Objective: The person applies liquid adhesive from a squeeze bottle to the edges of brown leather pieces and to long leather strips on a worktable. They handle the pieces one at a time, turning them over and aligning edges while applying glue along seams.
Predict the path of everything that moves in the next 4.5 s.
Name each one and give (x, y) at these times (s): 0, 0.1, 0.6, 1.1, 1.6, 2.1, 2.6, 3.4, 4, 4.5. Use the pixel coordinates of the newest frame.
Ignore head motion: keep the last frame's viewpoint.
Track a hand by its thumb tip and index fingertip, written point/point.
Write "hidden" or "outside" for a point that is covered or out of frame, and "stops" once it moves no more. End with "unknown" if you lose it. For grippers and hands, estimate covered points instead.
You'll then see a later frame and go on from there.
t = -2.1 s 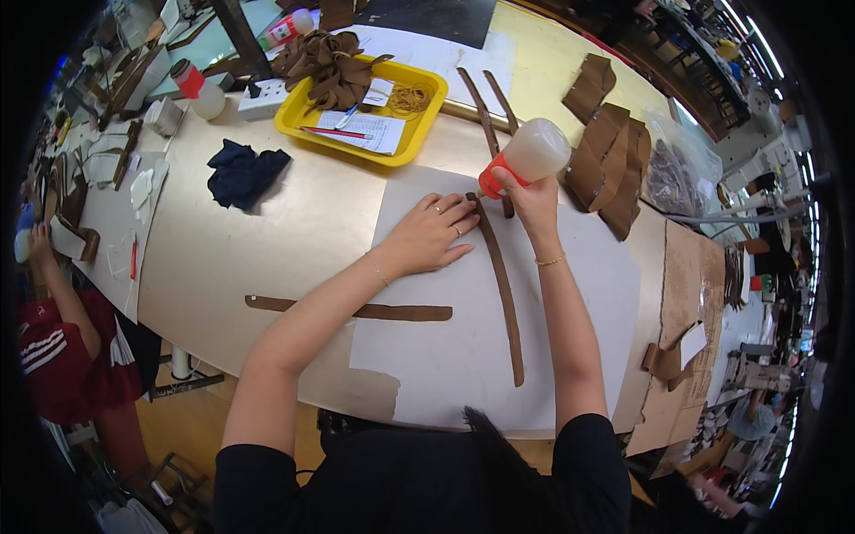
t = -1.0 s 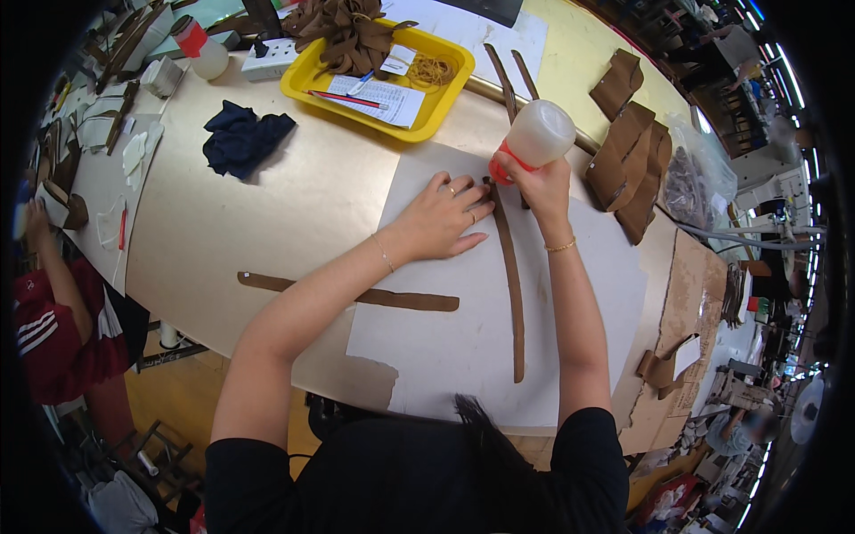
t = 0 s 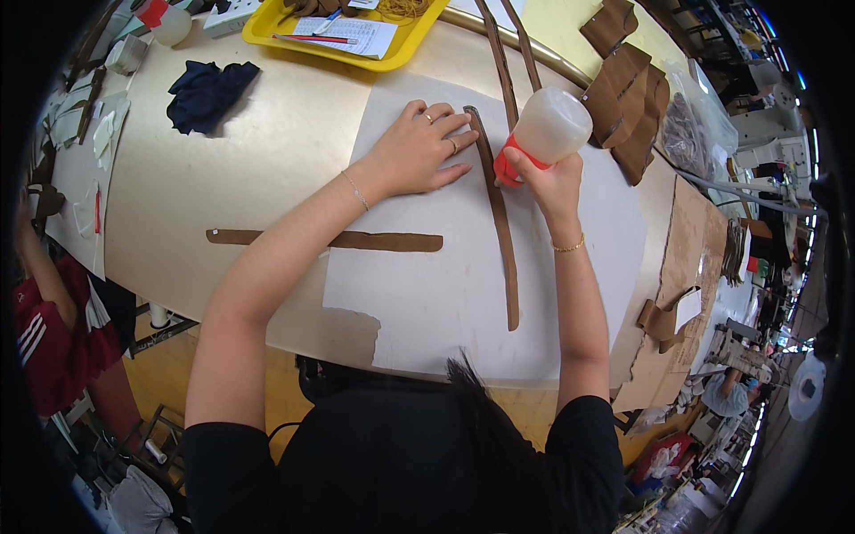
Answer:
glue squeeze bottle with red top: (544, 133) (544, 141) (549, 134) (551, 173) (556, 213) (559, 249) (558, 283) (571, 321) (622, 317) (641, 290)
right hand: (505, 150)/(523, 134) (508, 156)/(524, 143) (512, 145)/(526, 134) (513, 189)/(529, 171) (517, 230)/(534, 212) (519, 267)/(536, 247) (522, 300)/(537, 281) (539, 332)/(564, 303) (646, 332)/(607, 296) (664, 301)/(635, 273)

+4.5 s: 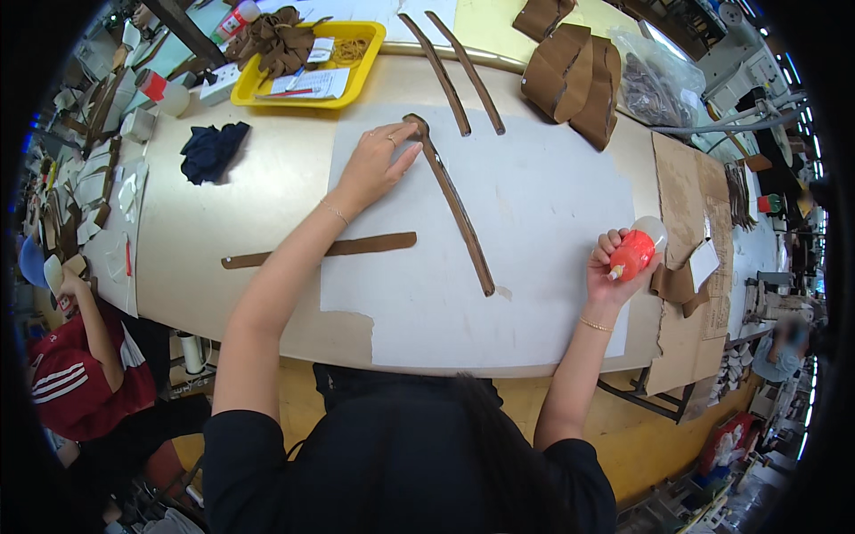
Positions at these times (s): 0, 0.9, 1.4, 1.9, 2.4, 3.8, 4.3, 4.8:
glue squeeze bottle with red top: (637, 250) (626, 255) (623, 251) (623, 252) (622, 250) (623, 238) stops
long brown leather strip: (456, 206) (437, 108) (420, 74) stops
long brown leather strip: (334, 247) (334, 247) (334, 247) (334, 247) (334, 247) (318, 253) (319, 397) (357, 230)
left hand: (415, 150)/(414, 126) (404, 57)/(386, 28) (378, 4)/outside outside/(423, 12) outside (247, 290)/(244, 258) (295, 444)/(254, 397) (316, 153)/(315, 141)
right hand: (665, 254)/(626, 234) (652, 254)/(618, 239) (649, 252)/(614, 236) (649, 253)/(615, 236) (647, 251)/(614, 236) (650, 238)/(616, 226) stops

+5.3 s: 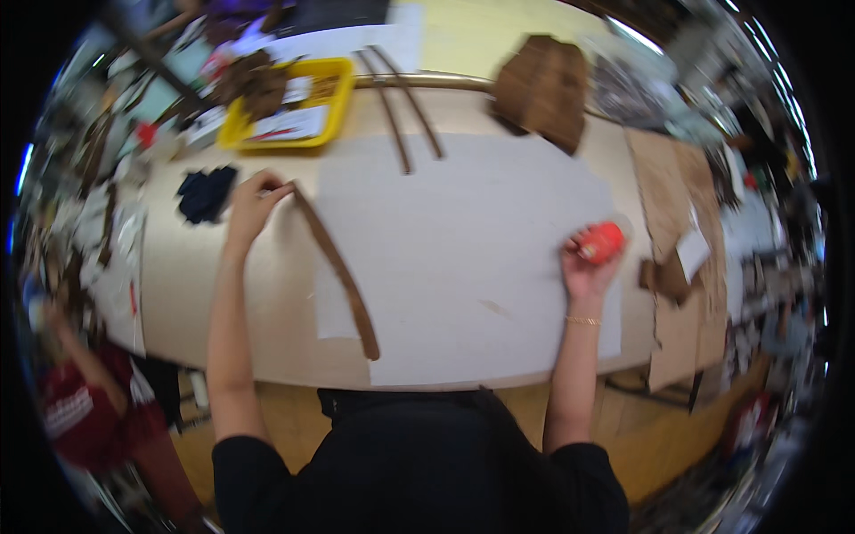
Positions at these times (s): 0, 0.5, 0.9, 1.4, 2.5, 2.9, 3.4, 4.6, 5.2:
glue squeeze bottle with red top: (603, 242) (601, 238) (615, 247) (612, 246) (551, 139) (544, 121) (539, 115) (544, 155) (542, 192)
long brown leather strip: (339, 266) (469, 371) (524, 296) (491, 243) (499, 253) stops
left hand: (290, 188)/(283, 187) (330, 356)/(343, 334) (570, 232)/(563, 206) (485, 191)/(491, 171) (500, 202)/(499, 176) (500, 198)/(499, 173) (501, 195)/(499, 173) (493, 181)/(494, 172) (494, 179)/(494, 171)
right hand: (629, 240)/(597, 229) (628, 236)/(592, 227) (642, 248)/(609, 235) (639, 247)/(606, 232) (534, 129)/(538, 137) (520, 119)/(536, 121) (507, 119)/(529, 117) (516, 158)/(531, 156) (514, 199)/(526, 199)

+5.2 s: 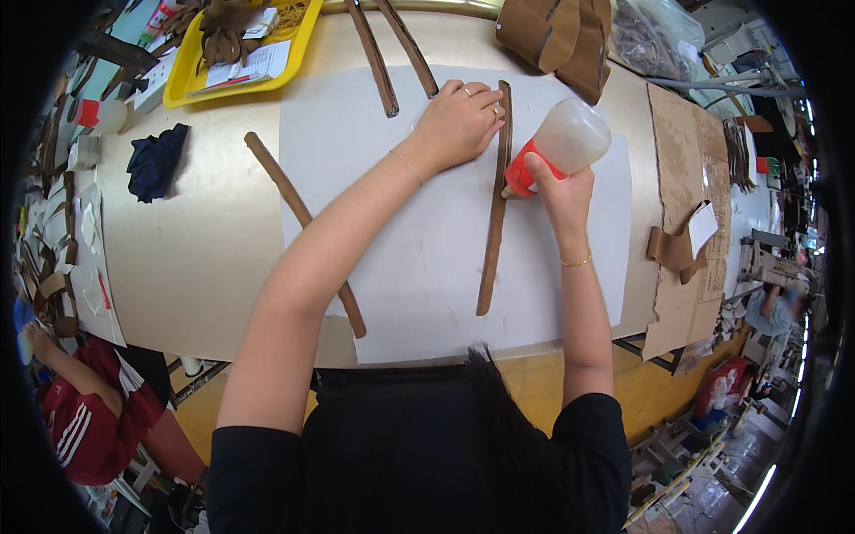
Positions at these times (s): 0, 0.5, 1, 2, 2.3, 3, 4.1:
glue squeeze bottle with red top: (558, 147) (549, 185) (541, 230) (593, 287) (574, 213) (542, 251) (615, 204)
left hand: (497, 123)/(497, 113) (499, 121)/(497, 111) (497, 120)/(497, 110) (499, 118)/(497, 107) (496, 116)/(497, 105) (495, 112)/(500, 93) (491, 100)/(490, 83)
right hand: (525, 153)/(536, 151) (515, 196)/(524, 188) (505, 245)/(515, 235) (624, 302)/(572, 268) (561, 220)/(555, 203) (542, 263)/(528, 230) (644, 207)/(604, 192)

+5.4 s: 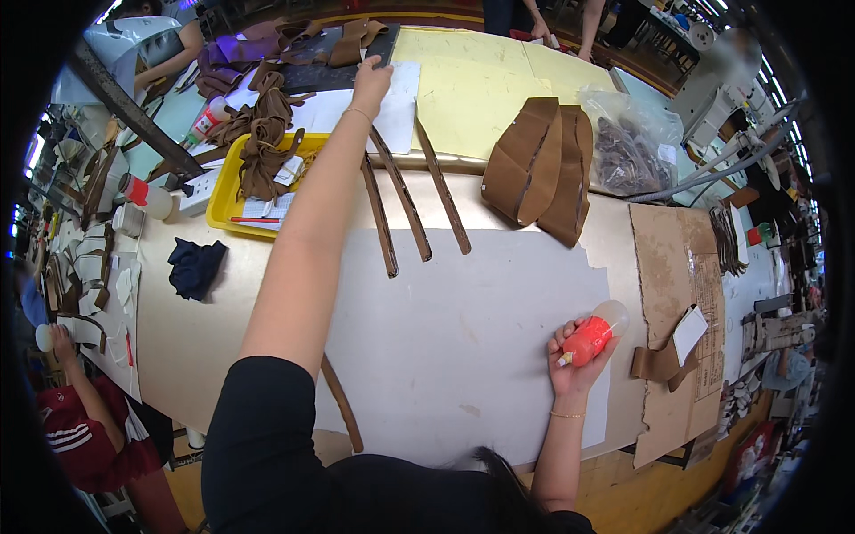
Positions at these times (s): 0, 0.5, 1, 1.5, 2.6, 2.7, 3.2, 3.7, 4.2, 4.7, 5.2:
glue squeeze bottle with red top: (593, 335) (594, 327) (568, 319) (539, 326) (488, 284) (471, 264) (370, 186) (353, 196) (374, 190) (383, 193) (388, 224)
long brown leather strip: (333, 382) (330, 359) (342, 349) (375, 372) (385, 347) (383, 347) (384, 341) (385, 341) stops
left hand: (400, 72)/(383, 62) (313, 314)/(313, 294) (323, 314)/(313, 281) (387, 349)/(390, 307) (368, 311)/(363, 273) (366, 313)/(362, 276) (367, 303)/(361, 266) (368, 302)/(358, 264) (365, 298)/(357, 267) stops
right hand: (623, 337)/(583, 325) (624, 327)/(587, 316) (598, 320)/(557, 305) (565, 328)/(534, 309) (506, 282)/(479, 266) (479, 263)/(462, 248) (342, 213)/(364, 190) (330, 228)/(352, 199) (345, 217)/(369, 195) (356, 210)/(376, 196) (362, 242)/(381, 227)

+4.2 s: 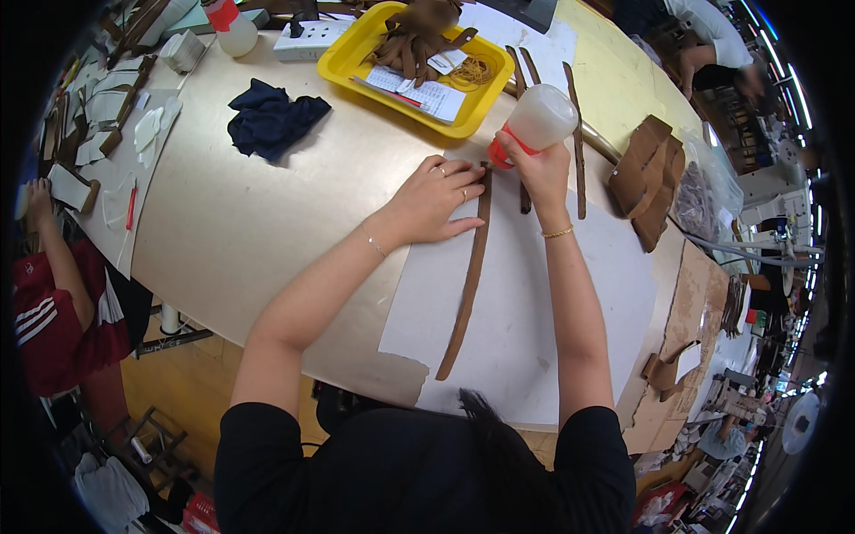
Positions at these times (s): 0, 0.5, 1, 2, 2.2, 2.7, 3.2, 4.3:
glue squeeze bottle with red top: (534, 125) (540, 132) (535, 164) (522, 259) (518, 267) (506, 302) (499, 343) (635, 348)
left hand: (478, 223)/(479, 189) (475, 220)/(478, 188) (474, 219)/(479, 187) (474, 219)/(477, 189) (474, 216)/(478, 187) (477, 212)/(477, 182) (475, 206)/(479, 176) (468, 172)/(464, 144)
right hand: (498, 136)/(519, 126) (511, 135)/(523, 130) (507, 169)/(519, 161) (489, 275)/(503, 254) (486, 285)/(499, 261) (472, 325)/(488, 295) (463, 366)/(482, 331) (660, 360)/(627, 331)

